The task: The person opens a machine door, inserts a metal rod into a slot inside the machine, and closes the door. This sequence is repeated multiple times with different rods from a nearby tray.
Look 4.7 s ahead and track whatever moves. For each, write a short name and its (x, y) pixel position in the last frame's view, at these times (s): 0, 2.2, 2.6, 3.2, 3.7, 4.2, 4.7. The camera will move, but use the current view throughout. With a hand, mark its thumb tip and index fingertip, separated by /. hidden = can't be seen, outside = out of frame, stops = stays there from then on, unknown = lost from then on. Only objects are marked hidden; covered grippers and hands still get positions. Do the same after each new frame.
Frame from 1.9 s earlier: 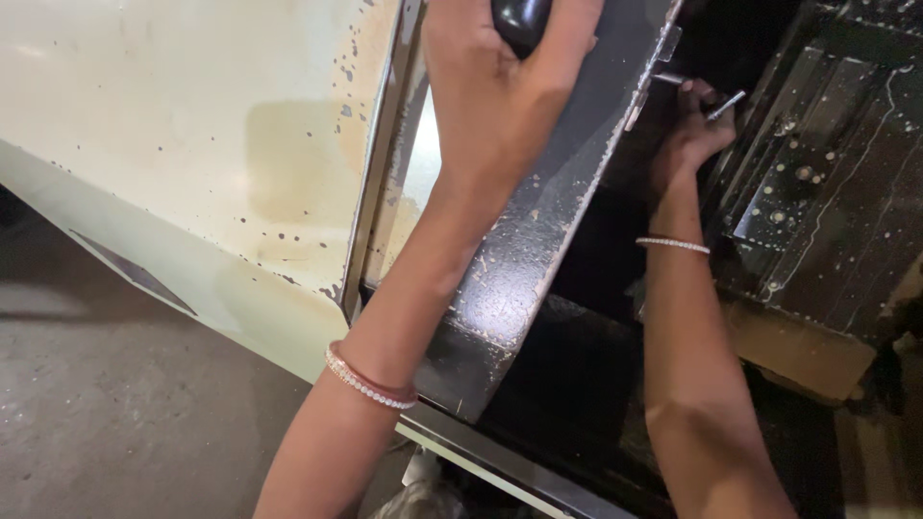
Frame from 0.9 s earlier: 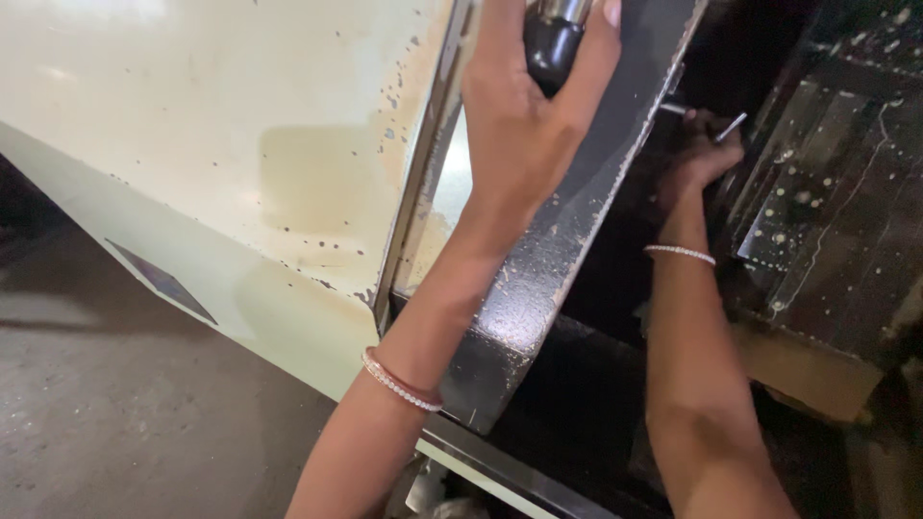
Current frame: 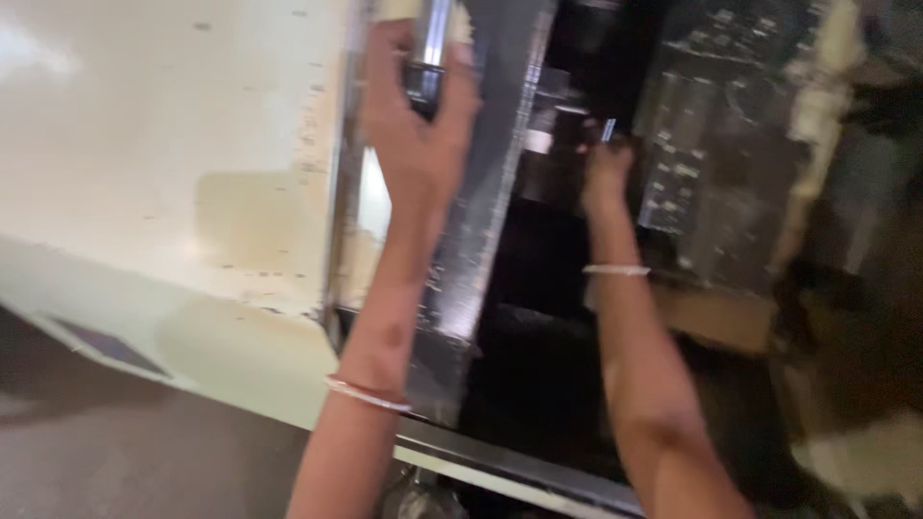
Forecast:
dark sliding machine door: (464, 209) hidden (573, 331) stops
shiny metal rod: (607, 133) outside outside outside outside outside outside
flat notched metal gauge: hidden hidden hidden outside (595, 518) outside outside
right hand: (594, 123)/(597, 129) outside outside outside outside outside outside

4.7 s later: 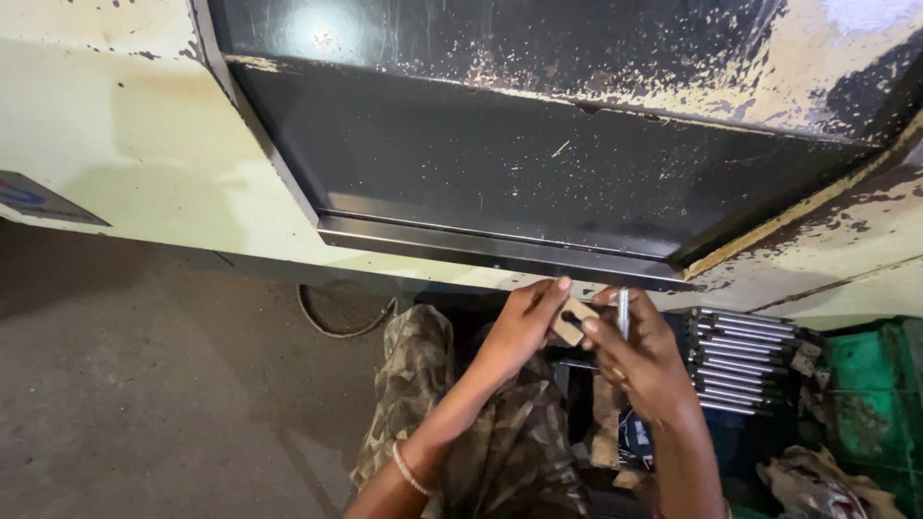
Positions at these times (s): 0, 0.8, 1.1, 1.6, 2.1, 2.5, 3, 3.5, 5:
shiny metal rod: (623, 313) (595, 312) (594, 316) (626, 336) (604, 327) hidden hidden hidden hidden
flat notched metal gauge: (573, 320) (570, 292) (578, 298) (572, 288) (592, 303) (471, 317) (463, 341) (466, 344) (474, 344)
left hand: (562, 282)/(563, 311) (572, 255)/(574, 292) (583, 258)/(583, 293) (577, 243)/(577, 275) (588, 254)/(588, 286) (465, 282)/(473, 301) (454, 309)/(458, 335) (457, 309)/(460, 336) (455, 310)/(469, 334)
right hand: (595, 323)/(598, 303) (599, 335)/(599, 307) (604, 338)/(601, 313) (634, 351)/(632, 336) (607, 338)/(607, 336) (861, 353)/(886, 341) outside (922, 397)/outside (916, 405)/outside

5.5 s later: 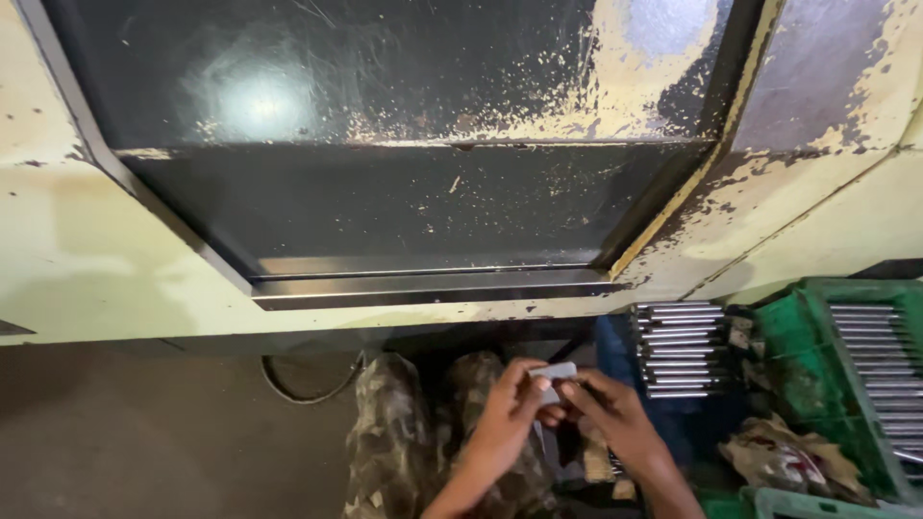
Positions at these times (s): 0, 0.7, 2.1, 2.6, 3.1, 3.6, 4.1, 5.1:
flat notched metal gauge: (552, 381) (684, 439) hidden (672, 445) stops
dull gray metal rod: hidden hidden (650, 324) (543, 358) (552, 366) (535, 361) (585, 354) (598, 364)
left hand: (540, 379)/(545, 371) (508, 413)/(518, 409) (463, 413)/(467, 410) (507, 372)/(511, 337) (474, 353)/(498, 339) (508, 371)/(532, 348) (516, 357)/(505, 333) (495, 346)/(489, 334)
right hand: (572, 390)/(562, 383) (694, 427)/(707, 429) (642, 322)/(630, 327) (509, 337)/(511, 317) (568, 309)/(549, 351) (562, 315)/(552, 334) (619, 320)/(572, 335) (601, 325)/(563, 333)

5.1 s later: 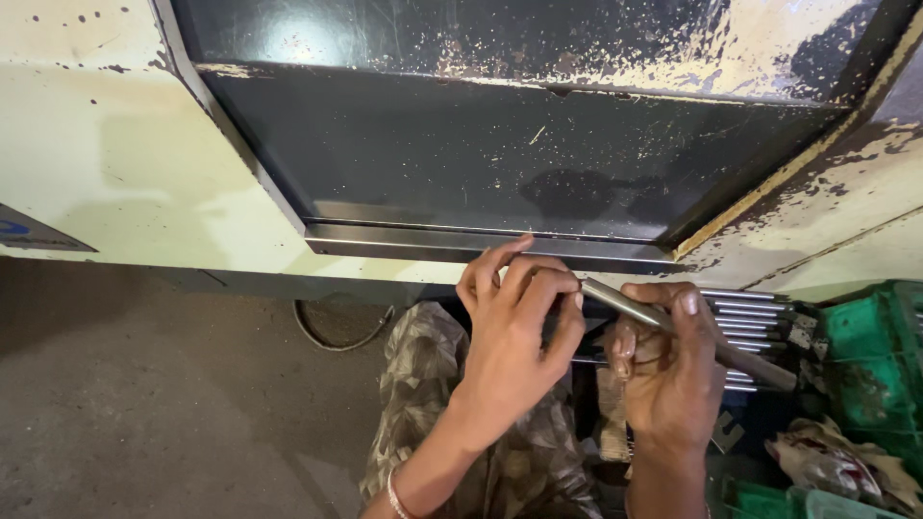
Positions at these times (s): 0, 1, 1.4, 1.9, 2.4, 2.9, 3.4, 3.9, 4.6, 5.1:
dull gray metal rod: (687, 334) (697, 365) (698, 351) (662, 267) (645, 291) (652, 298) (758, 317) (659, 389) (656, 370) (656, 367)
left hand: (572, 306)/(569, 293) (540, 307)/(538, 300) (554, 319)/(553, 310) (609, 306)/(608, 293) (641, 308)/(632, 308) (653, 335)/(640, 320) (547, 256)/(549, 247) outside outside outside
right hand: (690, 295)/(645, 301) (686, 341)/(675, 344) (692, 338)/(684, 340) (693, 243)/(679, 266) (660, 251)/(648, 267) (613, 325)/(650, 259) (769, 288)/(728, 275) (654, 371)/(660, 354) (632, 369)/(642, 351) (630, 379)/(646, 360)

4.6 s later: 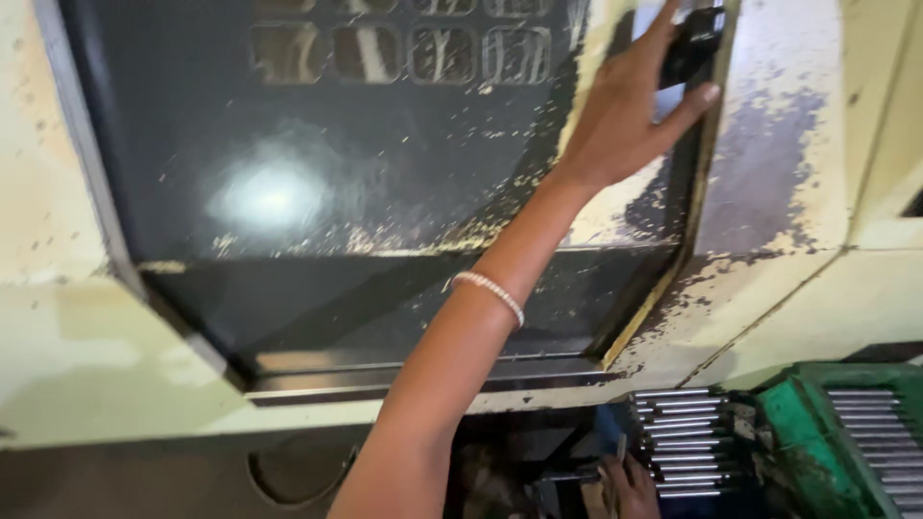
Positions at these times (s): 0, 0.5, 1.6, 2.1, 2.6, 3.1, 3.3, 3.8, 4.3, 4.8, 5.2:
left hand: (715, 82)/outside (701, 52)/(671, 5) (658, 71)/(662, 35) (652, 72)/(656, 38) (669, 91)/(661, 33) (661, 72)/(661, 43) (661, 73)/(661, 43) (665, 76)/(666, 35) (660, 70)/(662, 39) (654, 92)/(661, 30) (647, 92)/(656, 31)

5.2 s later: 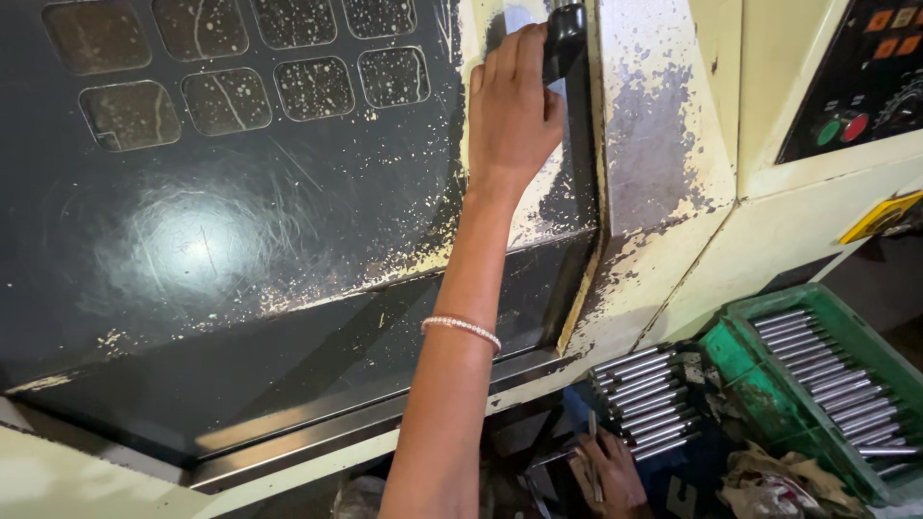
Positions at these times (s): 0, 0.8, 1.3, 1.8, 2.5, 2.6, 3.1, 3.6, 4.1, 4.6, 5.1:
left hand: (544, 91)/(539, 31) (548, 66)/(538, 27) (545, 68)/(530, 32) (539, 83)/(528, 32) (547, 68)/(531, 36) (546, 62)/(530, 36) (547, 84)/(533, 45) (536, 86)/(528, 40) (538, 87)/(529, 52) (540, 83)/(531, 56) (544, 82)/(532, 70)
right hand: (579, 460)/(582, 432) (582, 468)/(585, 433) (595, 460)/(585, 432) (588, 459)/(584, 432) (594, 464)/(583, 428) (595, 461)/(583, 429) (593, 456)/(584, 429) (596, 469)/(580, 425) (599, 471)/(580, 424) (592, 474)/(579, 425) (585, 466)/(576, 425)

